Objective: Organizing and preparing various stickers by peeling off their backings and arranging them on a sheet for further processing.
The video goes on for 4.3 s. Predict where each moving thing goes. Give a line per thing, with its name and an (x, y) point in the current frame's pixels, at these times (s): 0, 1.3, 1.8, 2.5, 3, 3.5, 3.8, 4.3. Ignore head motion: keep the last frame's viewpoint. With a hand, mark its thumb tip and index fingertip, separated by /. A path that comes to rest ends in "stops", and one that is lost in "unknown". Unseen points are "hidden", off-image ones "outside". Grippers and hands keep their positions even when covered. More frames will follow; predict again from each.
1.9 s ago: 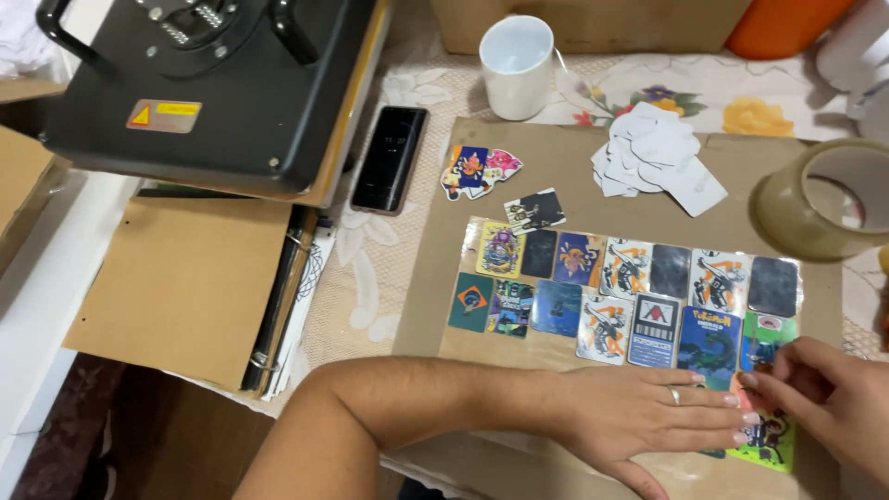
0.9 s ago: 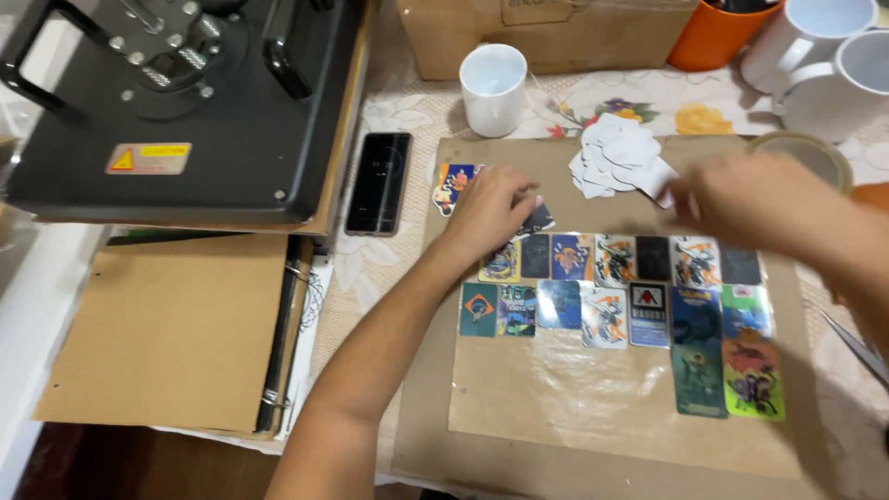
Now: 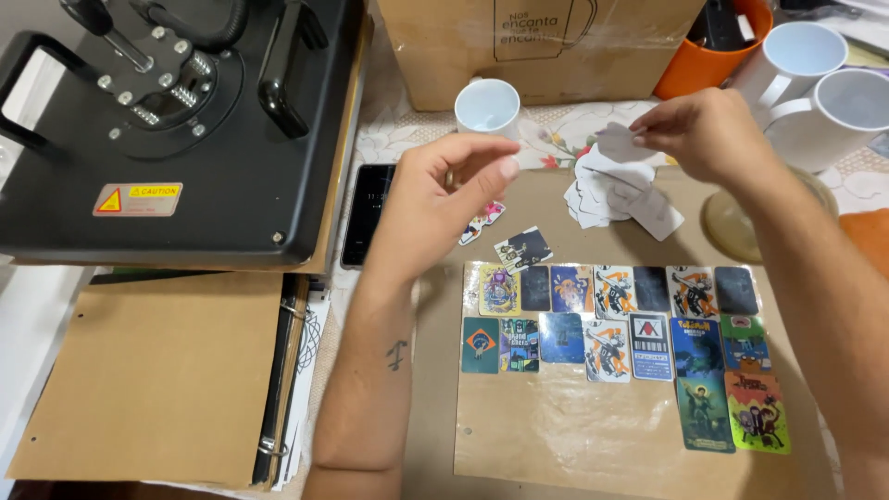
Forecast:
flame lettering sticker: (621, 142) (642, 103) (609, 163) (499, 198) (479, 213) (463, 225) stops
blue card sticker with orange figure: (658, 215) (658, 215) (655, 208) (651, 198) (648, 196) (624, 213) (659, 205) (582, 212)
black and white card sticker: (524, 250) (524, 250) (524, 250) (524, 250) (524, 250) (539, 240) (546, 227) (567, 196)
left hand: (512, 165)/(520, 150) (482, 202)/(466, 176) (569, 203)/(556, 182) (481, 205)/(483, 201) (457, 216)/(463, 207) (533, 265)/(526, 228) (537, 232)/(537, 218) (585, 203)/(584, 187)
right hand: (633, 143)/(635, 132) (646, 124)/(644, 118) (621, 169)/(619, 167) (635, 221)/(654, 178) (637, 197)/(641, 164) (637, 194)/(600, 186) (679, 183)/(636, 180) (598, 183)/(591, 188)

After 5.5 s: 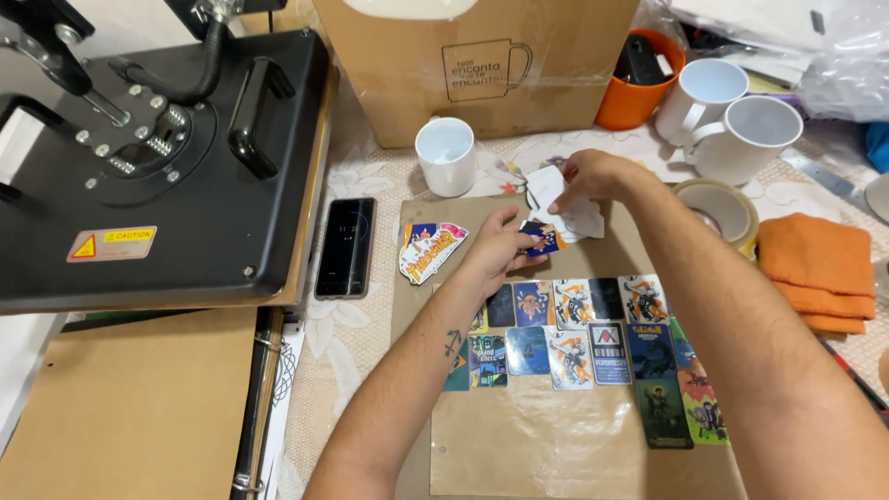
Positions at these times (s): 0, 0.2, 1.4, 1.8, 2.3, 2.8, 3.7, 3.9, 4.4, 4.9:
stack of white-backed stickers: (567, 204) (571, 200) (701, 204) (743, 186) (764, 175) (713, 205) (726, 214) (674, 224) (703, 200) (579, 272)
blue card sticker with orange figure: (539, 237) (541, 235) (605, 170) (646, 147) (671, 130) (623, 159) (606, 185) (575, 229) (546, 230) (546, 232)
white and orange die-cut sticker: hidden hidden hidden (557, 210) (516, 185) (426, 259) stops
small striped rectangular sticker: hidden hidden hidden hidden hidden hidden (565, 235) (582, 203) (548, 211) (520, 232)
left hand: (536, 240)/(512, 212) (538, 238)/(512, 211) (605, 186)/(601, 168) (557, 203)/(552, 174) (508, 193)/(506, 179) (425, 282)/(413, 269) (543, 221)/(562, 203) (574, 221)/(579, 211) (539, 214)/(532, 200) (558, 284)/(550, 263)
right hand: (553, 212)/(562, 175) (554, 213)/(560, 181) (635, 208)/(632, 194) (675, 185)/(663, 181) (706, 181)/(687, 167) (662, 201)/(647, 181) (660, 219)/(639, 202) (634, 226)/(614, 211) (668, 202)/(650, 185) (552, 268)/(556, 265)

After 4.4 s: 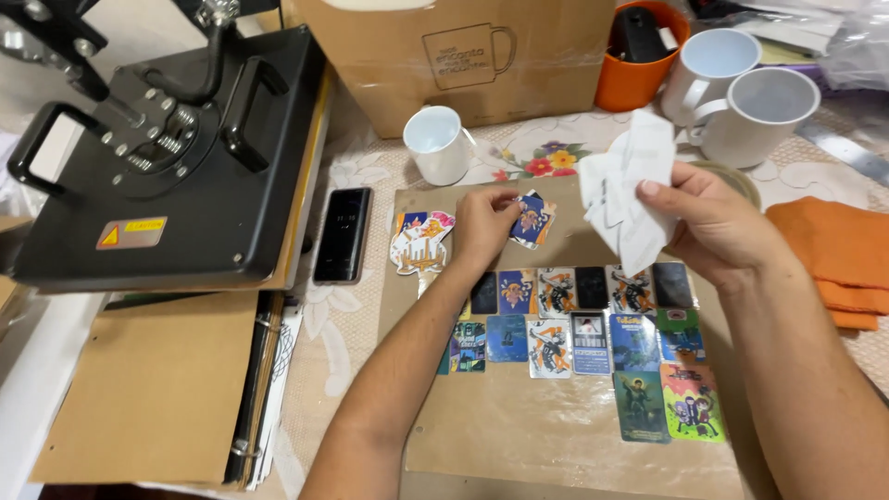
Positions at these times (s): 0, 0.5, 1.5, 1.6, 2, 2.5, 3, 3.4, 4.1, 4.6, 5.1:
stack of white-backed stickers: (629, 190) (520, 257) (439, 289) (436, 291) (447, 297) (443, 294) (432, 285) (366, 260) (391, 267) (369, 266) (378, 269)
small striped rectangular sticker: (529, 201) (501, 223) (501, 223) (501, 223) (501, 223) (501, 223) (501, 223) (501, 223) hidden hidden hidden
blue postage-stamp sticker: hidden hidden hidden hidden (479, 257) (522, 215) stops
purple die-cut sticker: hidden hidden hidden hidden hidden hidden hidden hidden (410, 265) (413, 226) (422, 222)
left hand: (521, 204)/(516, 190) (527, 276)/(524, 255) (441, 299)/(443, 277) (439, 299)/(440, 277) (454, 306)/(456, 279) (450, 300)/(451, 276) (436, 287)/(440, 269) (369, 262)/(367, 252) (384, 264)/(394, 253) (357, 259)/(369, 256) (375, 264)/(379, 254)
right hand: (642, 190)/(628, 172) (514, 260)/(524, 257) (555, 212)/(544, 204) (547, 227)/(535, 223) (482, 263)/(481, 251) (501, 268)/(505, 241) (476, 285)/(479, 279) (482, 208)/(489, 200) (426, 268)/(430, 249) (444, 234)/(431, 234) (434, 233)/(423, 228)

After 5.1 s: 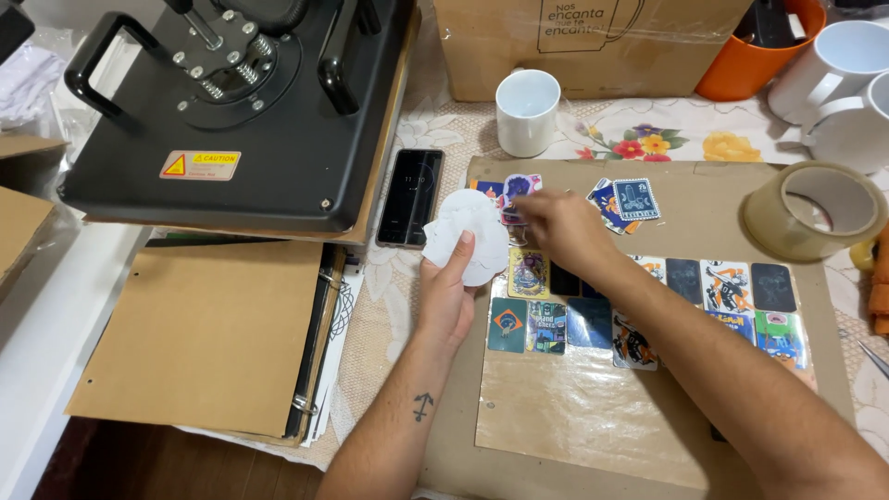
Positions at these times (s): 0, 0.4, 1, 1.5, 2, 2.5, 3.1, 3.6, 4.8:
stack of white-backed stickers: (467, 236) (478, 233) (481, 241) (479, 235) (485, 231) (486, 231) (499, 242) (502, 246) (508, 255)
left hand: (470, 231)/(465, 221) (495, 240)/(480, 221) (506, 249)/(490, 230) (477, 232)/(483, 226) (491, 238)/(491, 227) (496, 247)/(488, 230) (518, 258)/(507, 239) (520, 262)/(509, 244) (524, 268)/(515, 249)
right hand: (525, 206)/(512, 200) (510, 230)/(511, 215) (495, 237)/(501, 207) (521, 190)/(523, 181) (503, 226)/(507, 199) (530, 193)/(528, 188) (551, 212)/(552, 206) (624, 215)/(620, 207) (601, 221)/(598, 200)

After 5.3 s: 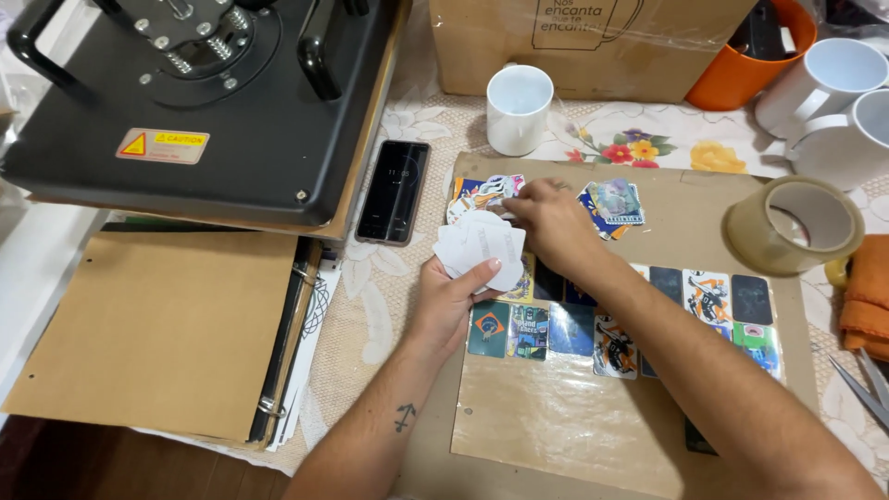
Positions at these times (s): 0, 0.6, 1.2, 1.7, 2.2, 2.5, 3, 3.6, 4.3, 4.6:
green die-cut sticker: hidden hidden (512, 251) (497, 203) (500, 203) (500, 203) (500, 203) hidden hidden hidden
yellow cartoon card sticker: hidden hidden hidden hidden (526, 244) (600, 196) (601, 200) (601, 200) hidden hidden
green card sticker with orange diamond: hidden hidden hidden hidden hidden hidden hidden (526, 223) (607, 200) (607, 200)
left hand: (501, 259)/(493, 244) (509, 266)/(499, 251) (499, 259)/(493, 241) (490, 252)/(481, 235) (477, 238)/(491, 243) (490, 250)/(493, 247) (485, 249)/(484, 235) (498, 255)/(498, 246) stops
right hand: (521, 214)/(503, 203) (585, 197)/(590, 187) (517, 255)/(525, 237) (518, 206)/(514, 201) (568, 238)/(566, 224) (585, 229)/(588, 218) (526, 182)/(526, 180) (555, 226)/(556, 214) (536, 252)/(541, 232) (632, 186)/(625, 179)

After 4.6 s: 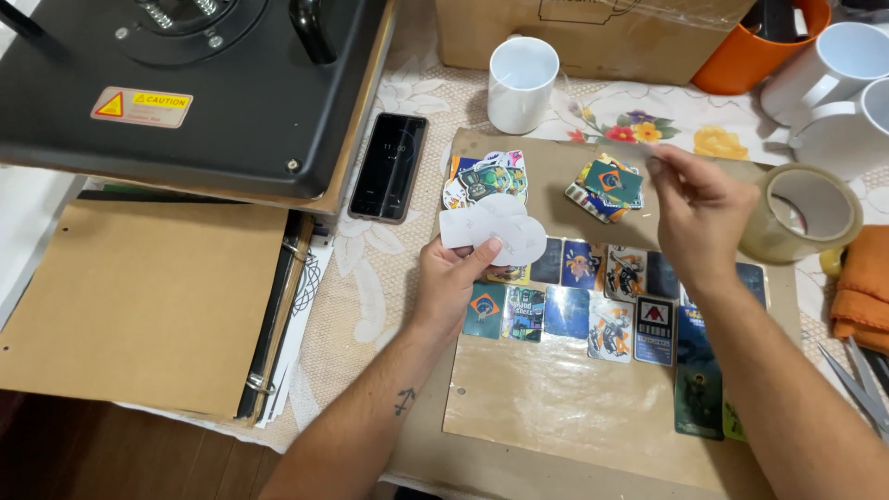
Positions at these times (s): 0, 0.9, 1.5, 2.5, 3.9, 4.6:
stack of white-backed stickers: (492, 231) (524, 255) hidden hidden hidden hidden
multicolored block-pattern sticker: hidden (620, 136) (643, 161) hidden (737, 184) (737, 184)
round colorful sticker: (520, 240) (527, 255) (509, 186) stops
left hand: (500, 241)/(492, 223) (520, 263)/(516, 240) (476, 205)/(499, 194) (566, 106)/(554, 15) (713, 287)/(729, 296) (751, 405)/(762, 385)
right hand: (639, 167)/(633, 159) (622, 151)/(622, 134) (568, 196)/(557, 170) (575, 91)/(580, 100) (792, 289)/(770, 291) (792, 328)/(762, 337)

